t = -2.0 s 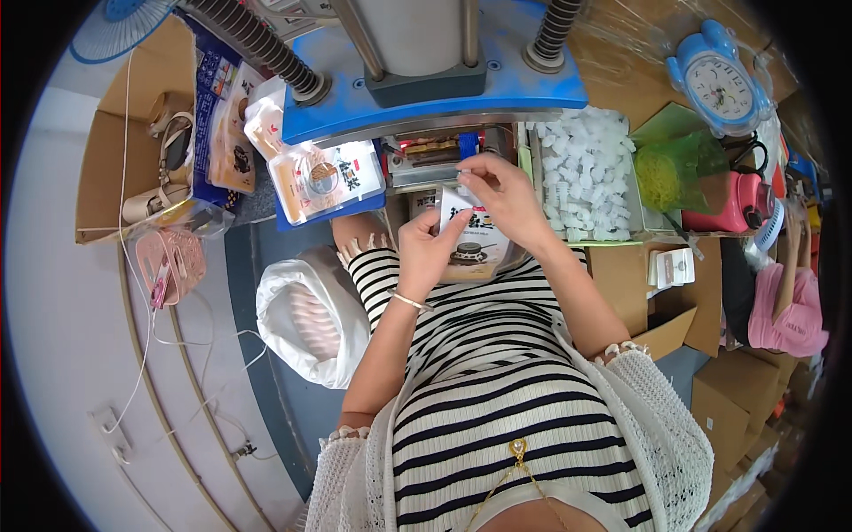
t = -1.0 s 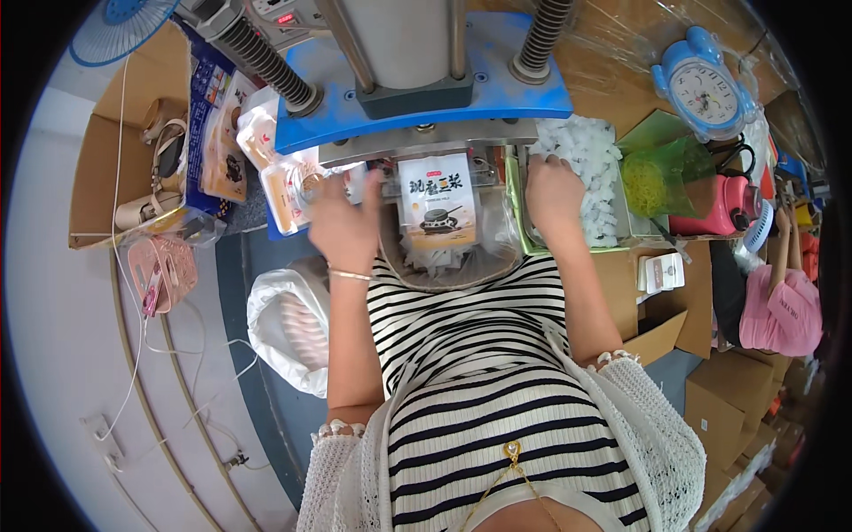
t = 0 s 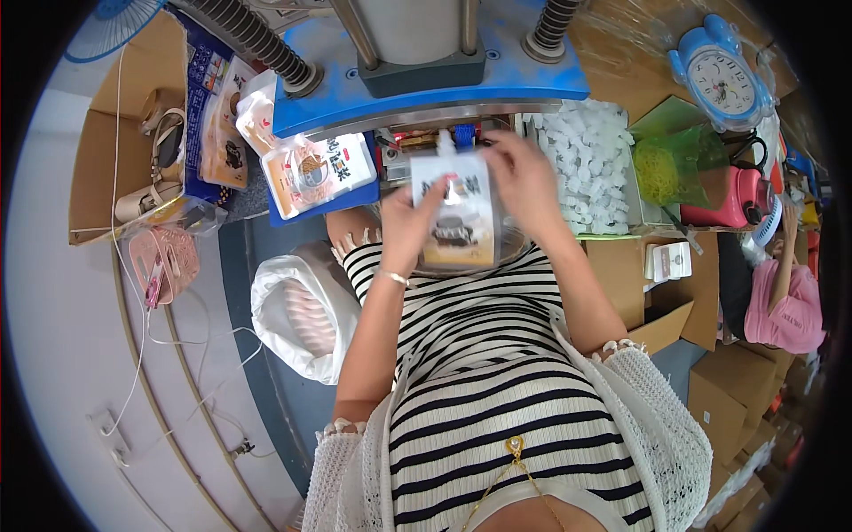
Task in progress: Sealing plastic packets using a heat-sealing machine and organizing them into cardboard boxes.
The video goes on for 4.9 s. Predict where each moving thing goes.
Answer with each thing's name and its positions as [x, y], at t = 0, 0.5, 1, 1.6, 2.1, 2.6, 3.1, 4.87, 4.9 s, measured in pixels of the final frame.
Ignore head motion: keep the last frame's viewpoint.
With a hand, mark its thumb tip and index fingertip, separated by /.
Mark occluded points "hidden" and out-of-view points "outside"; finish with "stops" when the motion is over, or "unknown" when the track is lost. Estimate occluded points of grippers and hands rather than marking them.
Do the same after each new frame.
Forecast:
printed white pouch: [454, 213] [440, 173] [440, 173] hidden hidden hidden hidden hidden hidden
printed white pouch: [319, 172] [322, 173] [448, 212] [463, 224] [466, 228] [447, 197] [447, 168] hidden hidden
printed white pouch: hidden hidden [339, 188] [339, 188] [339, 188] [339, 188] [423, 202] hidden hidden
printed white pouch: hidden hidden hidden hidden hidden hidden [319, 172] [461, 232] [457, 228]
white plastic spout: hidden hidden [496, 151] [467, 165] [469, 166] hidden hidden hidden hidden
left hand: [444, 180]/[448, 187] [369, 188]/[350, 180] [438, 218]/[428, 220] [457, 211]/[451, 221] [456, 210]/[455, 218] [428, 186]/[422, 200] [413, 218]/[400, 215] [449, 202]/[447, 209] [447, 198]/[447, 205]
right hand: [487, 162]/[485, 147] [541, 145]/[535, 128] [496, 158]/[497, 136] [460, 171]/[459, 158] [464, 172]/[465, 156] [537, 139]/[533, 128] [504, 164]/[496, 156] [471, 171]/[466, 160] [475, 170]/[469, 159]

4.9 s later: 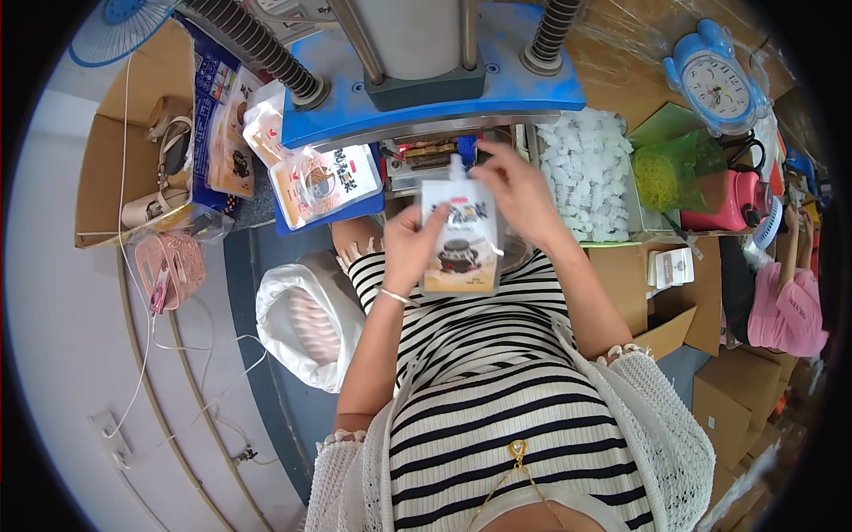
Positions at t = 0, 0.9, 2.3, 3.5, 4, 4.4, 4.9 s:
printed white pouch: [459, 238] [450, 187] hidden hidden hidden hidden hidden
printed white pouch: [324, 182] [346, 187] [447, 196] hidden hidden hidden hidden
printed white pouch: hidden hidden [307, 186] [464, 240] [451, 217] [447, 196] [447, 196]
printed white pouch: hidden hidden hidden [322, 182] [322, 182] [327, 177] [337, 198]
white plastic spout: hidden hidden hidden [480, 173] [439, 151] hidden hidden
left hand: [450, 209]/[449, 216] [364, 205]/[359, 195] [384, 173]/[366, 171] [458, 223]/[458, 225] [443, 195]/[445, 198] [368, 186]/[348, 178] [346, 213]/[345, 200]
right hand: [476, 181]/[470, 169] [550, 153]/[541, 137] [543, 167]/[543, 158] [482, 170]/[473, 158] [498, 162]/[497, 148] [539, 147]/[548, 141] [516, 168]/[514, 161]

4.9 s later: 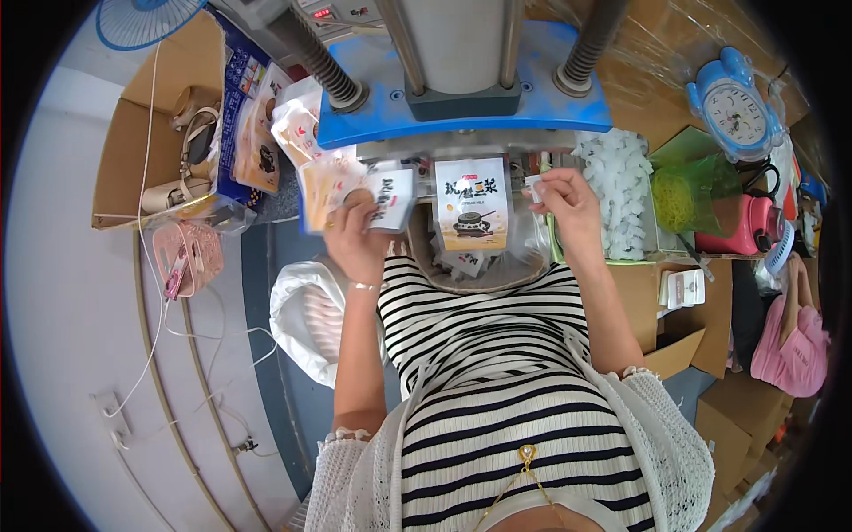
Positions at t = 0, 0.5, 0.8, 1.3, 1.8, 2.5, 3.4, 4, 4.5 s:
printed white pouch: [366, 199] [369, 193] [407, 209] [489, 244] [468, 208] [465, 183] hidden hidden hidden
printed white pouch: hidden hidden [357, 191] [357, 191] [357, 191] [472, 227] [473, 209] [479, 209] hidden
printed white pouch: hidden hidden hidden hidden hidden [355, 183] [355, 183] [422, 210] [486, 251]
white plastic spout: [535, 188] [504, 204] [510, 198] [494, 194] hidden hidden hidden hidden hidden
white plastic spout: hidden hidden hidden hidden hidden hidden hidden [546, 188] [505, 190]
left hand: [374, 215]/[373, 202] [379, 214]/[376, 203] [393, 221]/[385, 219] [480, 234]/[478, 244] [450, 197]/[440, 201] [465, 235]/[453, 235] [452, 209]/[434, 208] [417, 225]/[404, 225] [482, 238]/[479, 245]
right hand: [542, 184]/[540, 177] [513, 202]/[509, 197] [519, 197]/[514, 190] [502, 194]/[493, 186] [574, 186]/[574, 187] [529, 191]/[524, 178] [562, 213]/[563, 202] [555, 184]/[549, 179] [507, 189]/[501, 186]

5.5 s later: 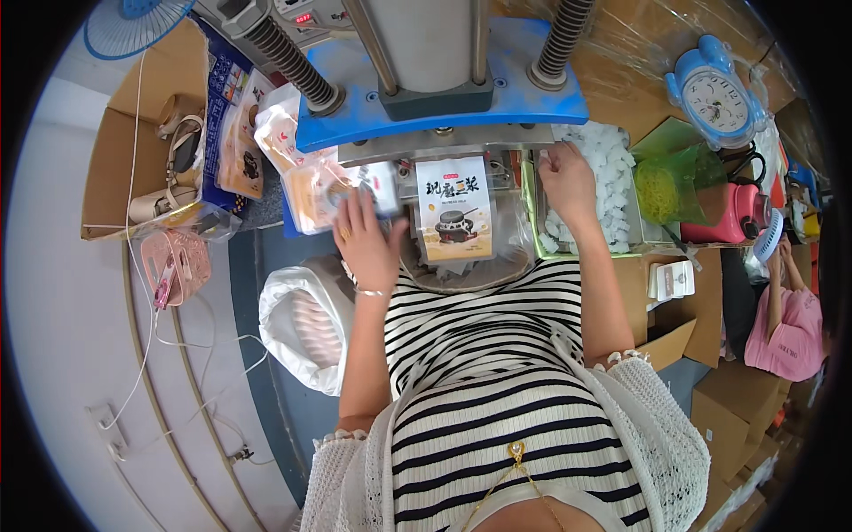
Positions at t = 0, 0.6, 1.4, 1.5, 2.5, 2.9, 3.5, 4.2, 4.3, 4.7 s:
printed white pouch: [343, 194] [469, 236] [453, 197] [453, 197] hidden hidden hidden hidden hidden hidden
printed white pouch: hidden [337, 187] [360, 210] [349, 191] [471, 252] [475, 245] [444, 206] [444, 206] hidden hidden
printed white pouch: hidden hidden hidden hidden [337, 185] [337, 185] [317, 186] [464, 232] [468, 236] [455, 212]
white plastic spout: [545, 156] [473, 180] hidden hidden hidden hidden hidden hidden hidden hidden
white plastic spout: hidden hidden [547, 160] [546, 160] [473, 188] [477, 186] hidden hidden hidden hidden
white plastic spout: hidden hidden hidden hidden hidden hidden hidden hidden [477, 197] [448, 153]
left hand: [379, 207]/[364, 200] [462, 231]/[460, 234] [380, 218]/[359, 203] [375, 221]/[357, 208] [467, 231]/[466, 234] [467, 233]/[467, 241] [390, 193]/[375, 192] [453, 238]/[444, 243] [460, 236]/[453, 241] [439, 190]/[442, 201]
right hand: [551, 160]/[549, 149] [478, 182]/[468, 170] [547, 165]/[550, 154] [551, 162]/[548, 153] [472, 191]/[466, 185] [472, 192]/[466, 185] [547, 172]/[550, 161] [487, 177]/[478, 169] [480, 186]/[471, 177] [537, 158]/[535, 142]

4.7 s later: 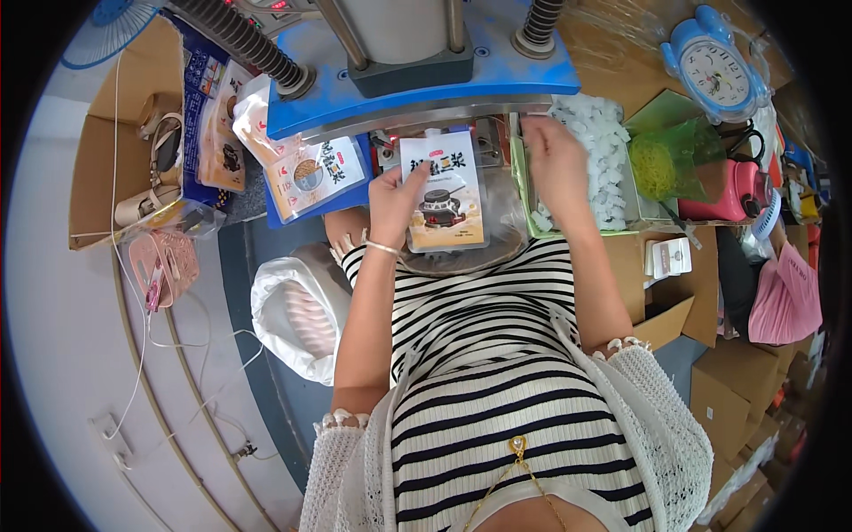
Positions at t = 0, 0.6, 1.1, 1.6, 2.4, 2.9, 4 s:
printed white pouch: [314, 173] [335, 191] [461, 224] [454, 210] [449, 174] hidden hidden
clear plastic bag of pouches: [493, 239] [493, 239] [493, 239] [493, 239] [493, 239] [463, 224] [474, 243]
white plastic spout: hidden [531, 149] [462, 168] [448, 144] hidden hidden hidden
left hand: [425, 172]/[429, 183] [350, 206]/[337, 203] [453, 211]/[449, 219] [436, 187]/[438, 198] [409, 245]/[394, 240] [393, 176]/[377, 179] [407, 248]/[406, 243]
right hand: [526, 134]/[524, 118] [535, 144]/[535, 139] [462, 161]/[460, 152] [522, 159]/[518, 153] [496, 265]/[497, 255] [531, 178]/[545, 163] [417, 261]/[415, 261]

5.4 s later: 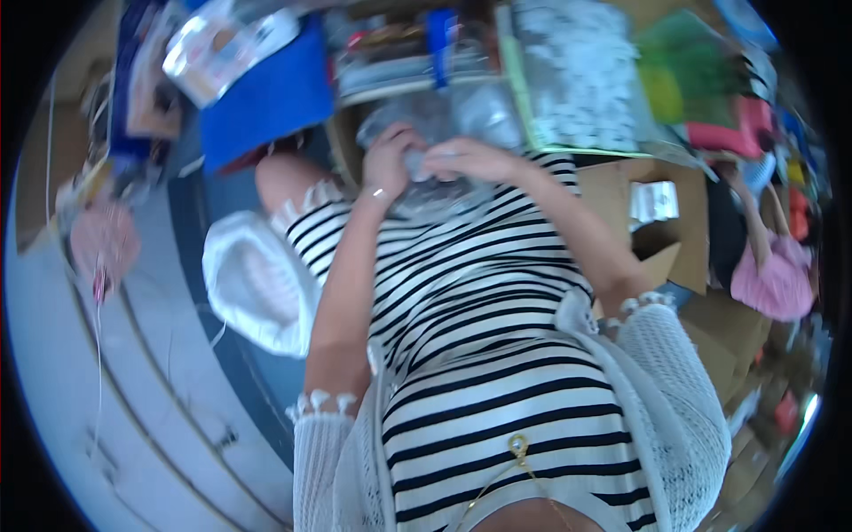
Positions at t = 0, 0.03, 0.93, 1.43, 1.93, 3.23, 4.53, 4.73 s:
clear plastic bag of pouches: [429, 153] [421, 169] [391, 186] [386, 173] [384, 175] [382, 163] [281, 320] [255, 446]
left hand: [397, 165]/[404, 156] [400, 165]/[407, 157] [384, 154]/[394, 156] [351, 148]/[360, 151] [370, 150]/[376, 152] [375, 150]/[378, 151] [282, 310]/[294, 292] [264, 449]/[263, 431]
right hand: [415, 164]/[409, 177] [419, 174]/[415, 186] [407, 180]/[402, 174] [400, 139]/[397, 143] [384, 172]/[384, 168] [410, 196]/[407, 193] [338, 358]/[317, 360] [303, 358]/[276, 353]

